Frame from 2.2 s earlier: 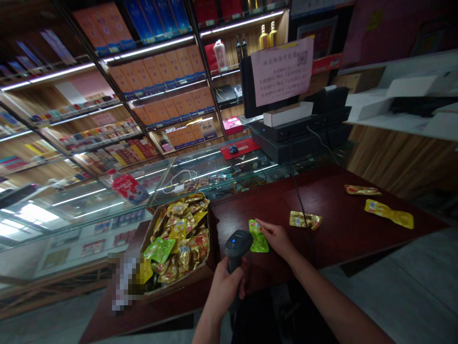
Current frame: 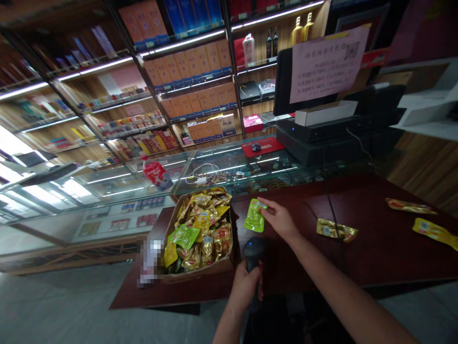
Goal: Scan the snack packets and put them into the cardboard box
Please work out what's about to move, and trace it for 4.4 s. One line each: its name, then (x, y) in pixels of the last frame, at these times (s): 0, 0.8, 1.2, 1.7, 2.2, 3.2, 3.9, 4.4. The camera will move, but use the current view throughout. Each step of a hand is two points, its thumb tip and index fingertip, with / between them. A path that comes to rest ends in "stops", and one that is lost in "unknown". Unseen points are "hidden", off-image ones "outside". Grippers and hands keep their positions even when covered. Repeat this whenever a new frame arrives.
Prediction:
black handheld barcode scanner: (253, 260) (257, 285) (252, 260) (254, 256) (255, 256) (265, 254) stops
green snack packet: (255, 216) (190, 242) stops
gold foil snack packet: (336, 230) (336, 230) (336, 230) (329, 228) (295, 231) (290, 239) stops
left hand: (264, 268)/(262, 267) (265, 268)/(265, 272) (265, 269)/(262, 268) (265, 267)/(261, 265) (266, 268)/(263, 267) (277, 267)/(273, 266) (281, 270)/(278, 271) (277, 274)/(275, 269)
right hand: (260, 210)/(257, 200) (196, 233)/(195, 223) (285, 223)/(281, 214) (338, 229)/(337, 216) (295, 229)/(292, 218) (289, 239)/(284, 223) stops

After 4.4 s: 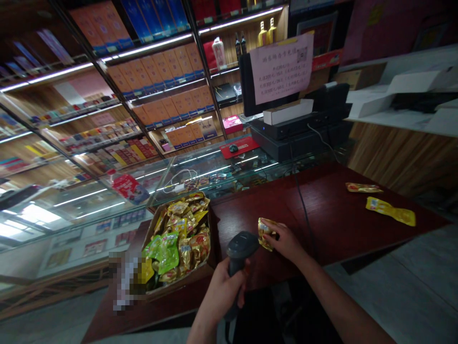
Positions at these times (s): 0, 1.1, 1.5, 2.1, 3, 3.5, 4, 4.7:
black handheld barcode scanner: (240, 255) (235, 261) (233, 263) (230, 266) (232, 257) (232, 258) (233, 259) (240, 260)
gold foil snack packet: (267, 234) (248, 219) (172, 207) (165, 221) hidden hidden hidden hidden
yellow snack packet: (391, 211) (391, 211) hidden hidden (370, 208) (271, 221) (269, 227) (267, 227)
left hand: (249, 271)/(249, 266) (243, 273)/(243, 268) (243, 273)/(242, 269) (241, 273)/(240, 273) (242, 264)/(241, 264) (243, 266)/(240, 264) (243, 266)/(242, 265) (249, 272)/(248, 270)
right hand: (266, 235)/(260, 220) (253, 219)/(256, 197) (178, 203)/(175, 202) (173, 216)/(169, 208) (342, 209)/(349, 205) (277, 225)/(271, 213) (268, 230)/(266, 222) (267, 230)/(260, 220)

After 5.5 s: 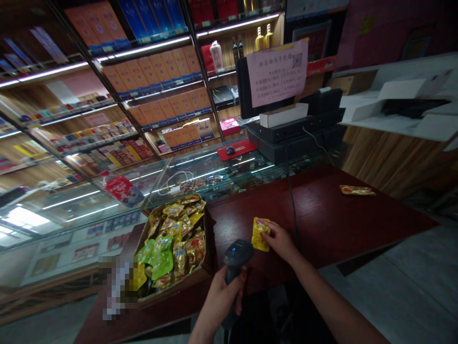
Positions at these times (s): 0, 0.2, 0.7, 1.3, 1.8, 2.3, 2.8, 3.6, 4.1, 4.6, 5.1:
yellow snack packet: (261, 234) (259, 236) (258, 238) (256, 244) (254, 241) (254, 242) (254, 242) (237, 222) (193, 224) (194, 224) (203, 205)
left hand: (247, 272)/(244, 272) (249, 270)/(246, 275) (249, 268)/(245, 271) (247, 265)/(244, 266) (249, 282)/(249, 279) (247, 283)/(245, 281) (244, 285)/(243, 283) (244, 272)/(241, 273) (244, 276)/(241, 278) stops
right hand: (262, 233)/(257, 220) (262, 232)/(257, 220) (261, 234)/(257, 223) (259, 236)/(255, 227) (257, 239)/(252, 229) (257, 239)/(252, 230) (257, 238)/(252, 229) (243, 221)/(242, 208) (198, 223)/(196, 203) (200, 224)/(200, 210) (204, 204)/(201, 191)

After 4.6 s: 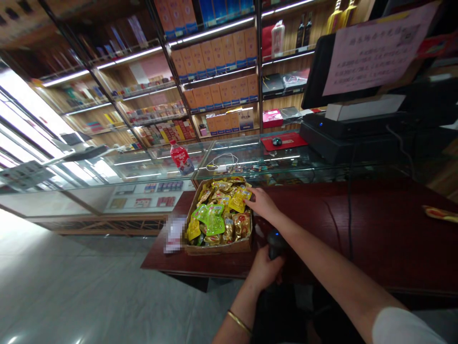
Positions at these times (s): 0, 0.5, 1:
yellow snack packet: (240, 199) (250, 184) (237, 195)
right hand: (245, 200)/(247, 188) (252, 183)/(250, 171) (241, 193)/(234, 186)

